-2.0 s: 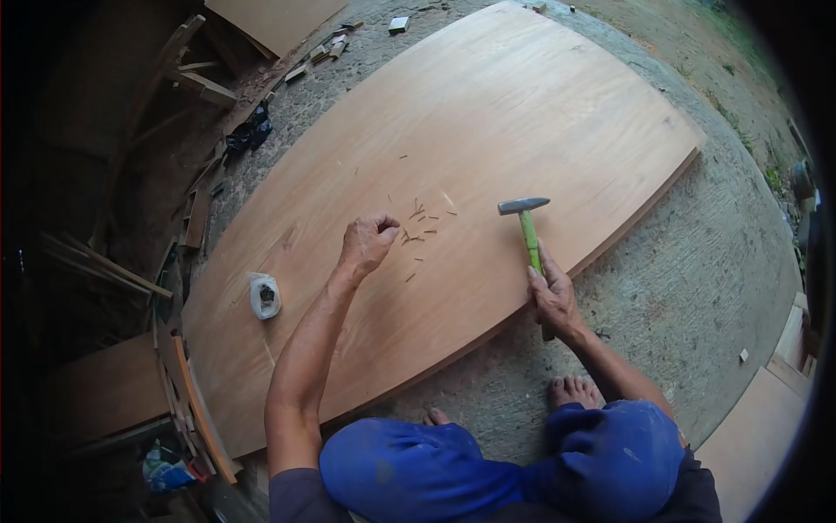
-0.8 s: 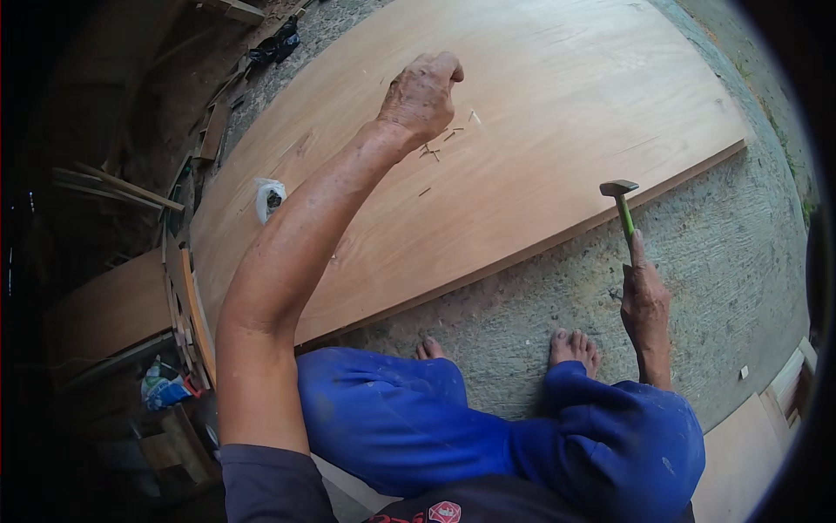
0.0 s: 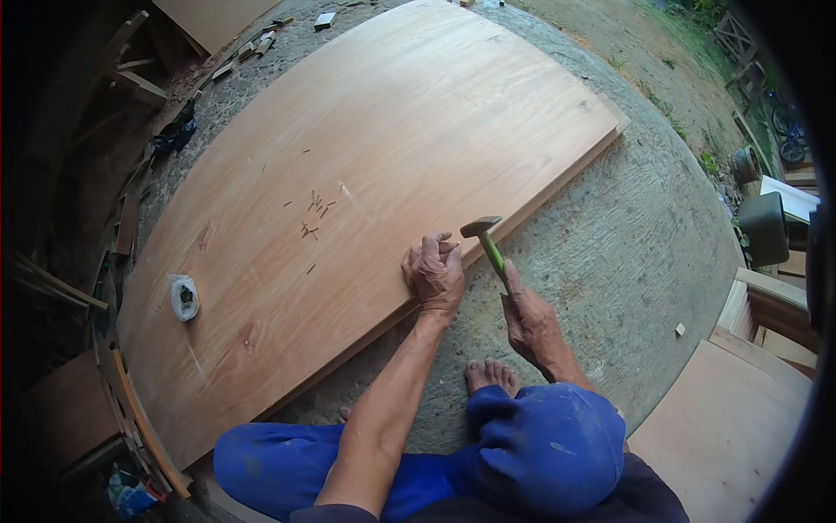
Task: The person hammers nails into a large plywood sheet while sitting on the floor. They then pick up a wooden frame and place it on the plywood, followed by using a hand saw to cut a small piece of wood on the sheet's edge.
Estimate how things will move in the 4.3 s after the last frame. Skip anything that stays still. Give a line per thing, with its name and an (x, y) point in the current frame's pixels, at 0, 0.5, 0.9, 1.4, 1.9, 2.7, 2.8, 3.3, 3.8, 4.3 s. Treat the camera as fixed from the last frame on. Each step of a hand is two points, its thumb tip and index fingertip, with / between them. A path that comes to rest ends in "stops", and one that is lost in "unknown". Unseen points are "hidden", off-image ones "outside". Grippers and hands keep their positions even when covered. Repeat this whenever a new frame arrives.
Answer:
hammer with green handle: (491, 250) (486, 248) (486, 243) (482, 255) (485, 259) (495, 258) (519, 249) (563, 258) (583, 192) (581, 167)
left hand: (457, 250)/(446, 237) (458, 248)/(448, 240) (444, 250)/(432, 235) (441, 250)/(438, 238) (436, 247)/(435, 237) (327, 215)/(325, 211) (327, 206)/(324, 200) (509, 188)/(504, 176) (543, 175)/(541, 163) (539, 175)/(539, 162)
right hand: (504, 303)/(508, 261) (505, 305)/(508, 261) (504, 304)/(509, 257) (515, 306)/(502, 263) (516, 309)/(501, 272) (508, 306)/(510, 266) (522, 298)/(531, 259) (552, 300)/(567, 274) (580, 245)/(597, 205) (581, 225)/(595, 183)

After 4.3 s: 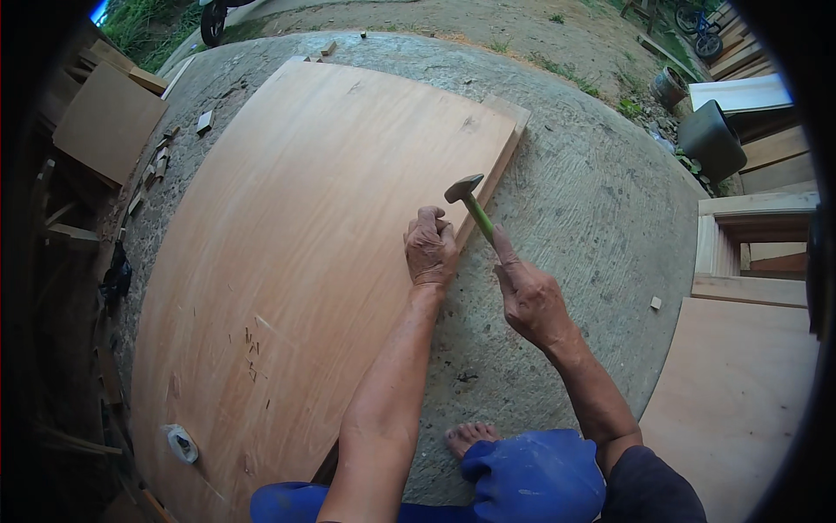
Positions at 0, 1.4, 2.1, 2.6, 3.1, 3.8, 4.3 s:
hammer with green handle: (478, 214) (484, 235) (452, 269) (369, 375) (343, 425) (353, 442) (349, 438)
left hand: (444, 228)/(438, 215) (334, 312)/(332, 304) (235, 348)/(231, 334) (328, 438)/(319, 437) (333, 435)/(324, 435) (329, 440)/(315, 439) (326, 444)/(315, 440)
right hand: (500, 275)/(499, 227) (499, 275)/(497, 239) (470, 309)/(463, 273) (416, 406)/(384, 378) (397, 441)/(353, 424) (398, 447)/(352, 444) (411, 435)/(363, 436)

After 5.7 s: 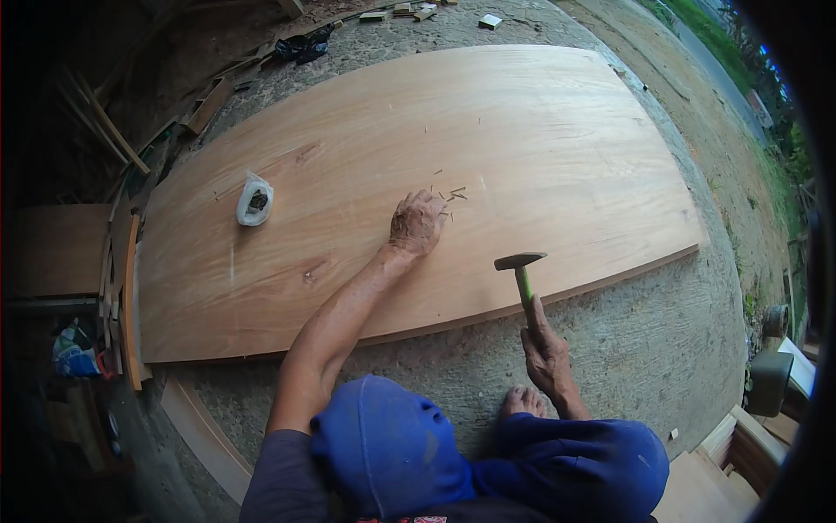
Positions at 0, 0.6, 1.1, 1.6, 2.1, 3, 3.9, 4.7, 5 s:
hammer with green handle: (524, 285) (513, 292) (465, 316) (475, 324) (488, 296) (399, 328) (399, 333) (515, 259) (545, 269)
left hand: (443, 214)/(442, 208) (360, 235)/(356, 228) (382, 327)/(369, 324) (383, 328)/(372, 326) (313, 335)/(301, 336) (387, 328)/(375, 328) (369, 329)/(366, 324) (400, 245)/(399, 238) (440, 228)/(445, 226)
right hand: (525, 335)/(537, 296) (521, 345)/(528, 303) (499, 357)/(481, 321) (509, 361)/(483, 330) (510, 345)/(502, 304) (453, 362)/(420, 329) (456, 364)/(419, 333) (518, 313)/(527, 270) (543, 320)/(557, 282)

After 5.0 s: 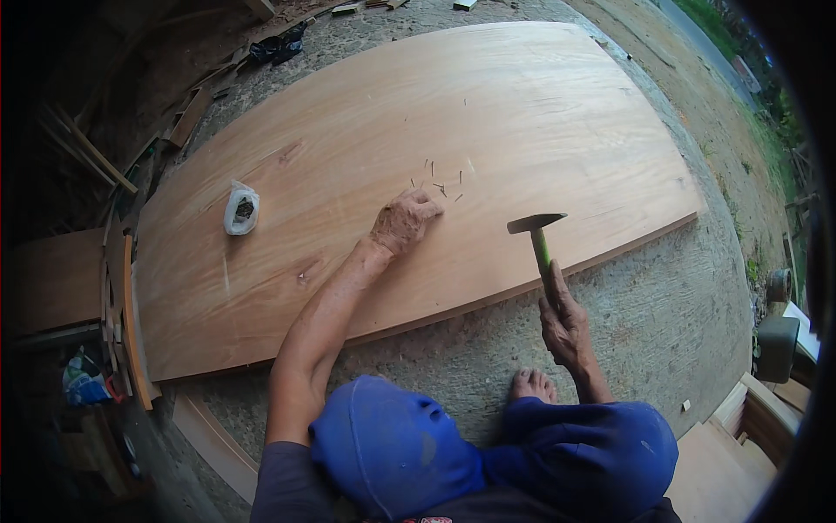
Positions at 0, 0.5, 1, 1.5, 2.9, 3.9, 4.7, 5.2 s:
hammer with green handle: (541, 248) (530, 296) (539, 287) (530, 294) (514, 310) (567, 289) (633, 283) (640, 282)
left hand: (429, 215)/(434, 213) (451, 229)/(448, 224) (496, 282)/(491, 273) (494, 284)/(491, 271) (465, 268)/(473, 254) (432, 203)/(427, 201) (441, 163)/(438, 156) (590, 238)/(591, 227)
right hand: (543, 301)/(554, 261) (548, 344)/(551, 306) (541, 341)/(556, 298) (541, 350)/(548, 307) (541, 346)/(530, 309) (558, 335)/(576, 300) (614, 320)/(637, 297) (620, 316)/(646, 293)

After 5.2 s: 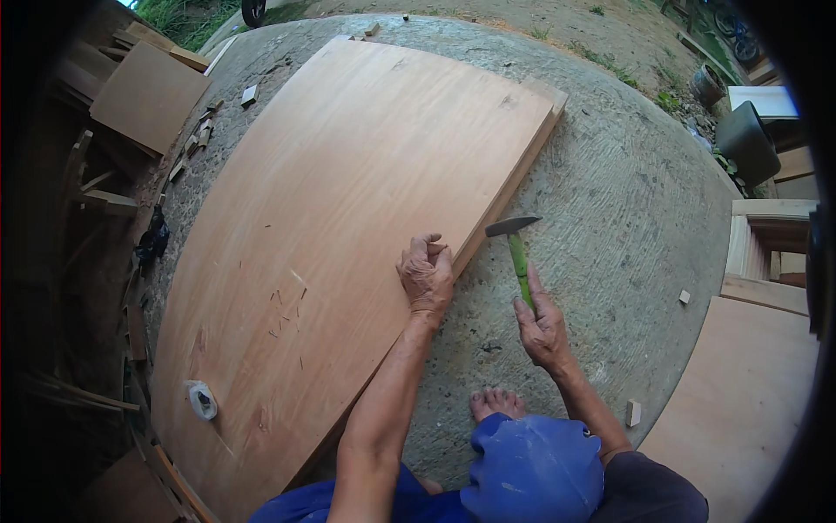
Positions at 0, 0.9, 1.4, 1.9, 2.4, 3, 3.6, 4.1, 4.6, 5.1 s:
hammer with green handle: (519, 254) (470, 251) (497, 267) (513, 266) (523, 275) (534, 271) (560, 266) (548, 171) (539, 150) (531, 157)
left hand: (444, 249)/(437, 238) (433, 250)/(426, 232) (431, 249)/(428, 232) (340, 260)/(336, 255) (263, 306)/(263, 300) (311, 276)/(313, 276) (497, 163)/(495, 157) (507, 160)/(504, 150) (508, 163)/(505, 149) (486, 160)/(485, 142)
right hand: (520, 302)/(533, 261) (498, 301)/(490, 255) (500, 305)/(494, 264) (522, 309)/(525, 272) (530, 320)/(536, 285) (532, 317)/(545, 282) (552, 308)/(569, 278) (556, 226)/(565, 182) (554, 210)/(555, 164) (552, 207)/(553, 160)

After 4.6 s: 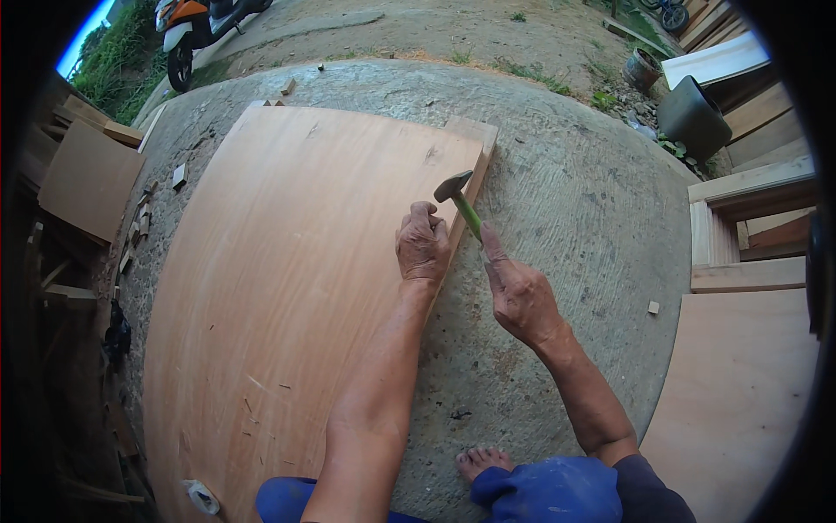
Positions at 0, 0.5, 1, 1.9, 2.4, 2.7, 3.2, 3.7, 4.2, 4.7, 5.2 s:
hammer with green handle: (468, 212) (460, 222) (466, 227) (504, 280) (503, 283) (507, 281) (500, 287) (493, 292) (507, 264) (480, 184) (476, 170)
left hand: (438, 224)/(432, 210) (414, 226)/(409, 207) (417, 223)/(415, 208) (238, 401)/(237, 399) (253, 410)/(254, 412) (253, 409)/(250, 409) (261, 349)/(258, 346) (428, 190)/(424, 181) (448, 184)/(447, 180) (450, 187)/(440, 167) (435, 187)/(424, 160)
right hand: (493, 274)/(487, 225) (491, 271)/(485, 221) (498, 277)/(481, 230) (504, 315)/(511, 285) (502, 315)/(512, 285) (502, 317)/(512, 288) (495, 323)/(511, 290) (487, 332)/(506, 298) (500, 310)/(517, 274) (508, 238)/(500, 191) (504, 227)/(498, 178)

